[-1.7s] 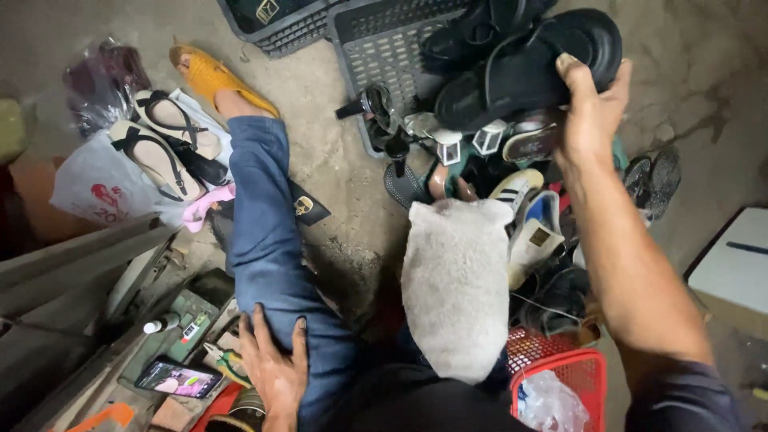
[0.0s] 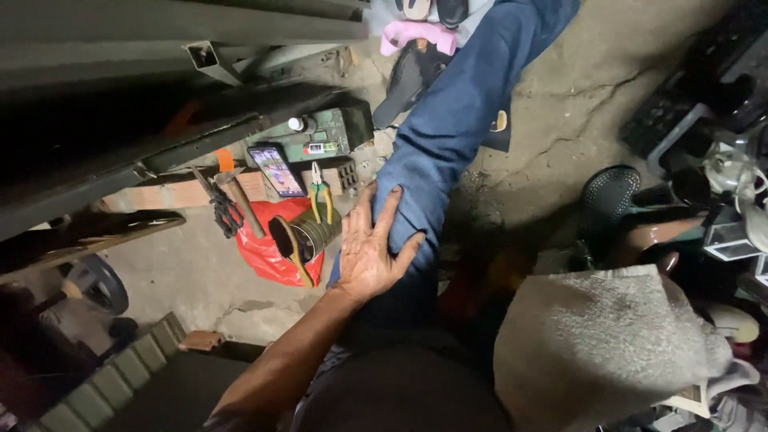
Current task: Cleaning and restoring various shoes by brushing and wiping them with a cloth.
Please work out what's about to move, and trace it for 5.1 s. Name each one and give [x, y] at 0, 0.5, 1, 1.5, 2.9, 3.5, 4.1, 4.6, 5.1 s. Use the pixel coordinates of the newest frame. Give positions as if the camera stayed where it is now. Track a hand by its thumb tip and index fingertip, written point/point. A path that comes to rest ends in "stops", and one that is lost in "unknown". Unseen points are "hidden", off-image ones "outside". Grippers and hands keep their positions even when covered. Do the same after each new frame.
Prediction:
white sneaker with black stripes: [690, 413] [690, 413] [690, 413] [690, 413] [682, 369] [688, 368] [687, 372] [707, 410] outside
left hand: [421, 237]/[398, 186] [420, 241]/[394, 189] [418, 246]/[396, 200] [421, 247]/[396, 185] [329, 271]/[338, 255] [333, 277]/[336, 276] [316, 268]/[315, 270] [299, 260]/[289, 258] [305, 256]/[291, 256]

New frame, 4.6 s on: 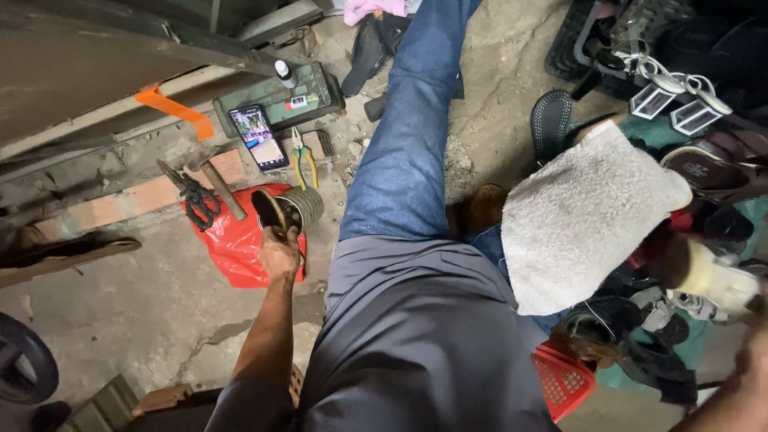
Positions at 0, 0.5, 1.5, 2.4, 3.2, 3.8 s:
white sneaker with black stripes: [682, 259] [710, 285] [623, 267] [618, 240] [616, 252] [611, 255]
yellow wooden shoe brush: [271, 212] [270, 212] [273, 214] [416, 148] [541, 198] [553, 208]
left hand: [293, 230]/[281, 232] [298, 225]/[283, 230] [288, 228]/[253, 214] [408, 183]/[382, 136] [529, 230]/[534, 188] [536, 236]/[544, 190]

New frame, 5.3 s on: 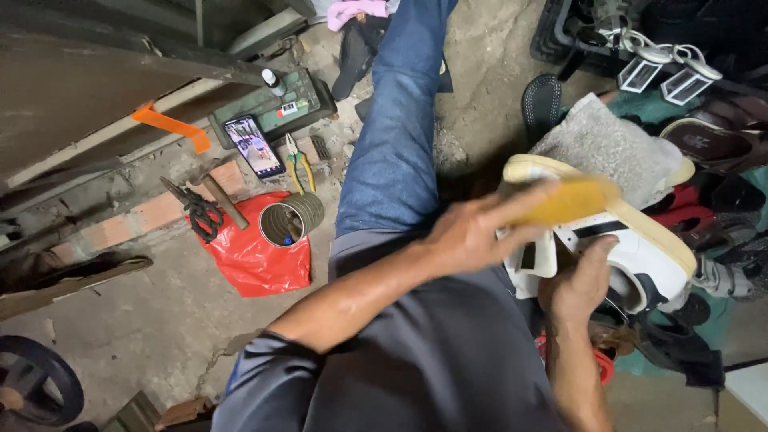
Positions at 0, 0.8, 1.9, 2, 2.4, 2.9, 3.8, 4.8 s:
white sneaker with black stripes: [610, 238] [597, 229] [603, 191] [606, 215] [602, 220] [600, 214] [599, 253] [563, 251]
yellow wooden shoe brush: [564, 202] [587, 216] [597, 219] [568, 168] [578, 186] [550, 144] [529, 189] [571, 197]
left hand: [536, 222]/[541, 183] [554, 239]/[572, 187] [557, 238]/[571, 188] [547, 206]/[552, 154] [550, 217]/[557, 163] [536, 197]/[537, 151] [518, 225]/[522, 185] [543, 242]/[557, 186]
right hand: [600, 238]/[584, 211] [685, 231]/[625, 188] [682, 198]/[634, 159] [674, 197]/[618, 156] [664, 200]/[609, 165] [650, 203]/[603, 163] [541, 236]/[539, 213] [588, 251]/[586, 214]

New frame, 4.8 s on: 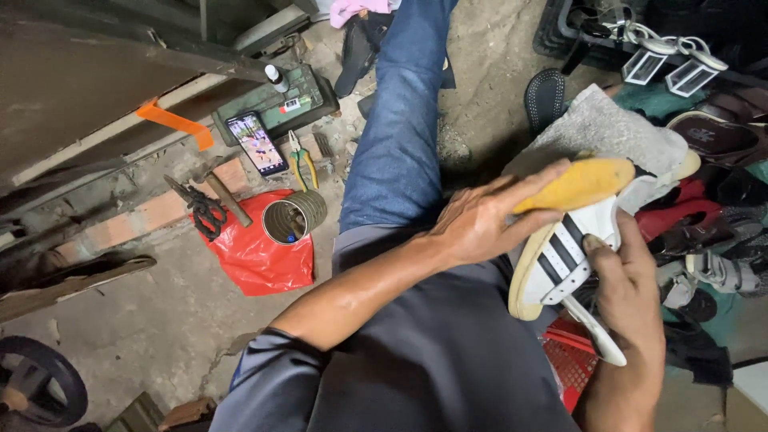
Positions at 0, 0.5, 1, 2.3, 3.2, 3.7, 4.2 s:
white sneaker with black stripes: [570, 242] [569, 241] [564, 213] [639, 266] [662, 196] [642, 201] [644, 198]
yellow wooden shoe brush: [578, 186] [596, 200] [579, 223] [601, 175] [589, 196] [575, 209] [572, 219]
left hand: [551, 233]/[565, 175] [561, 218]/[585, 169] [549, 231]/[571, 188] [574, 207]/[585, 157] [558, 227]/[576, 173] [548, 238]/[565, 185] [544, 243]/[564, 193]
right hand: [596, 242]/[594, 205] [573, 240]/[579, 209] [552, 236]/[561, 204] [585, 232]/[594, 242] [564, 247]/[590, 262] [581, 244]/[608, 217] [582, 245]/[608, 220]

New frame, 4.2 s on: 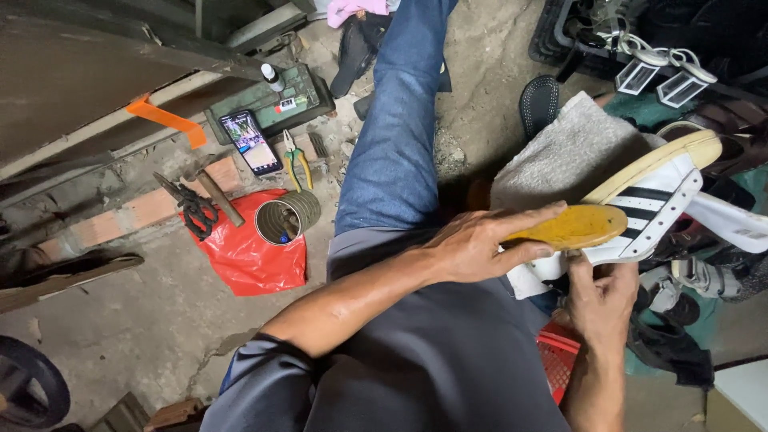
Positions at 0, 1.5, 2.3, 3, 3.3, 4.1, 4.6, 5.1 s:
white sneaker with black stripes: [638, 206] [622, 225] [621, 235] [611, 231] [604, 232] [605, 235] [603, 236] [615, 234]
yellow wooden shoe brush: [570, 227] [619, 186] [613, 208] [615, 171] [614, 177] [627, 194] [623, 157] [593, 191]
left hand: [542, 251]/[562, 201] [583, 227]/[601, 173] [579, 226]/[603, 178] [584, 212]/[604, 158] [581, 212]/[604, 158] [588, 225]/[615, 171] [587, 202]/[611, 156] [562, 224]/[582, 178]
right hand: [577, 252]/[603, 228] [584, 250]/[590, 243] [592, 255]/[594, 238] [595, 250]/[599, 236] [591, 246]/[602, 219] [597, 247]/[602, 221] [598, 260]/[598, 235] [574, 287]/[577, 255]

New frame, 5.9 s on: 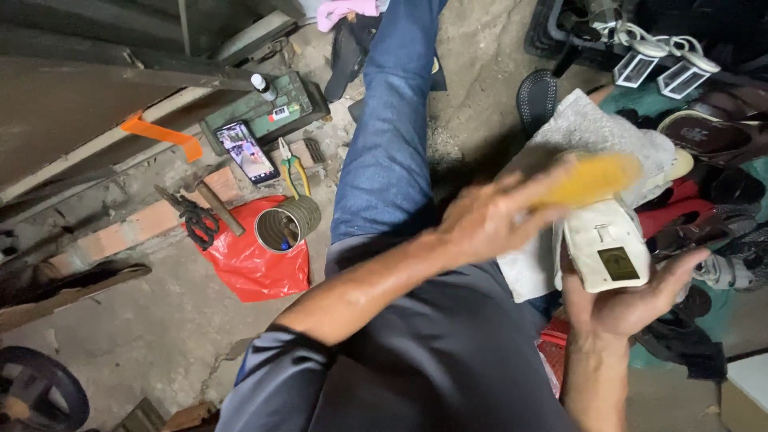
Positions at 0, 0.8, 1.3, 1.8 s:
white sneaker with black stripes: [600, 230] [584, 252] [729, 214] outside
yellow wooden shoe brush: [584, 181] [529, 192] [425, 150] [408, 126]
left hand: [561, 238]/[578, 186] [505, 216]/[520, 171] [423, 173]/[416, 138] [404, 144]/[393, 121]
right hand: [702, 250]/[632, 197] [637, 292]/[594, 243] [735, 239]/[709, 251] outside

